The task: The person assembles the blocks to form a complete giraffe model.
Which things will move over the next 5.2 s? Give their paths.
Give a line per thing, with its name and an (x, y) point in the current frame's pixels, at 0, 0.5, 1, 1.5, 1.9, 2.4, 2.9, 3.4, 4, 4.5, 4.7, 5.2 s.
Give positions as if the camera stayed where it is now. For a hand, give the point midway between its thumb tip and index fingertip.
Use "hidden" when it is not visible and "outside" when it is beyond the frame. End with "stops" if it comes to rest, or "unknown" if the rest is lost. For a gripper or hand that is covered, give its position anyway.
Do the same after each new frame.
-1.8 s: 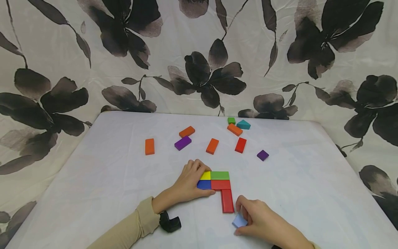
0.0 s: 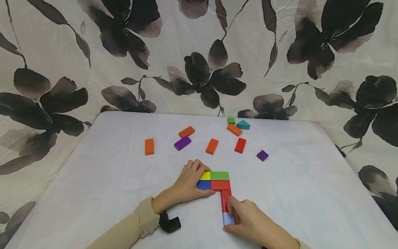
orange rectangular block: (212, 147) (212, 147) (212, 147) (212, 147) (212, 147) (212, 147) (212, 147) (212, 147) (185, 157) (171, 196) (177, 205) (189, 210)
left hand: (207, 181) (207, 181) (207, 181) (207, 181) (207, 182) (207, 181) (208, 150) (210, 148) (184, 158) (172, 195) (177, 205) (190, 208)
right hand: (218, 220) (219, 218) (216, 199) stops

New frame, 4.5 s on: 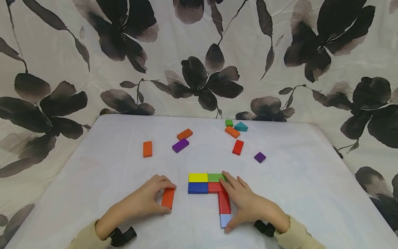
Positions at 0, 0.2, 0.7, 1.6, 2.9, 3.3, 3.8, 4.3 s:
orange rectangular block: (168, 198) (174, 207) (186, 212) (191, 204) stops
left hand: (169, 197) (174, 207) (187, 210) (190, 197) (194, 191) (193, 189) (193, 189) (196, 185)

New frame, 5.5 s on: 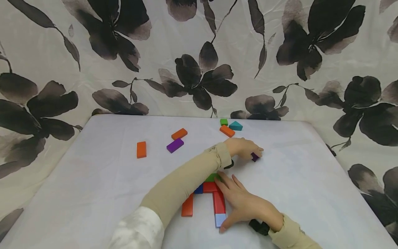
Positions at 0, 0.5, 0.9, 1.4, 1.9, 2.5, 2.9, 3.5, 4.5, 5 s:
dark purple square block: (255, 157) (248, 154) (227, 138) (189, 169) (178, 222) (186, 223) stops
left hand: (251, 157) (242, 154) (224, 142) (187, 170) (175, 218) (183, 222) (185, 216) (180, 182) (187, 183) (190, 181)

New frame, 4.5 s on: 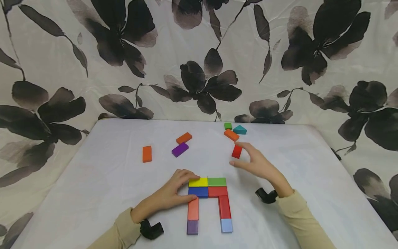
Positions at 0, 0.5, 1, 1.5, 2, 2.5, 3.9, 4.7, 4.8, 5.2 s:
red rectangular block: (237, 151) (237, 150) (237, 150) (236, 158) (235, 174) (233, 179) stops
orange rectangular block: (231, 135) (231, 135) (231, 135) (231, 135) (231, 135) (231, 135) (231, 136) (238, 148) (239, 151) (239, 153)
left hand: (193, 187) (195, 185) (202, 188) stops
right hand: (227, 153) (232, 148) (231, 149) (232, 158) (230, 174) (228, 179) (226, 135) (231, 152) (232, 155) (236, 149)

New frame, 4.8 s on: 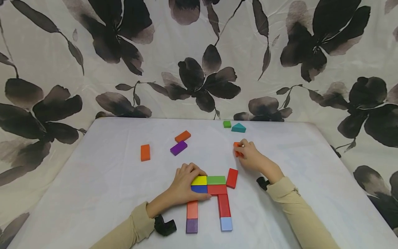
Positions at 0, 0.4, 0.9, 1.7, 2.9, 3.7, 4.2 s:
orange rectangular block: (238, 149) (238, 151) (237, 155) (235, 160) stops
right hand: (231, 153) (235, 147) (231, 153) (229, 157) (228, 159) (228, 159) (221, 145)

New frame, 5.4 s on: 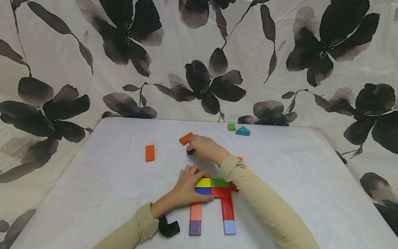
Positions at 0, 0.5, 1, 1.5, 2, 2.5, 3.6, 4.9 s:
purple rectangular block: (191, 151) (215, 147) (234, 146) (240, 149) stops
right hand: (185, 152) (207, 144) (226, 143) (232, 144) (234, 146) stops

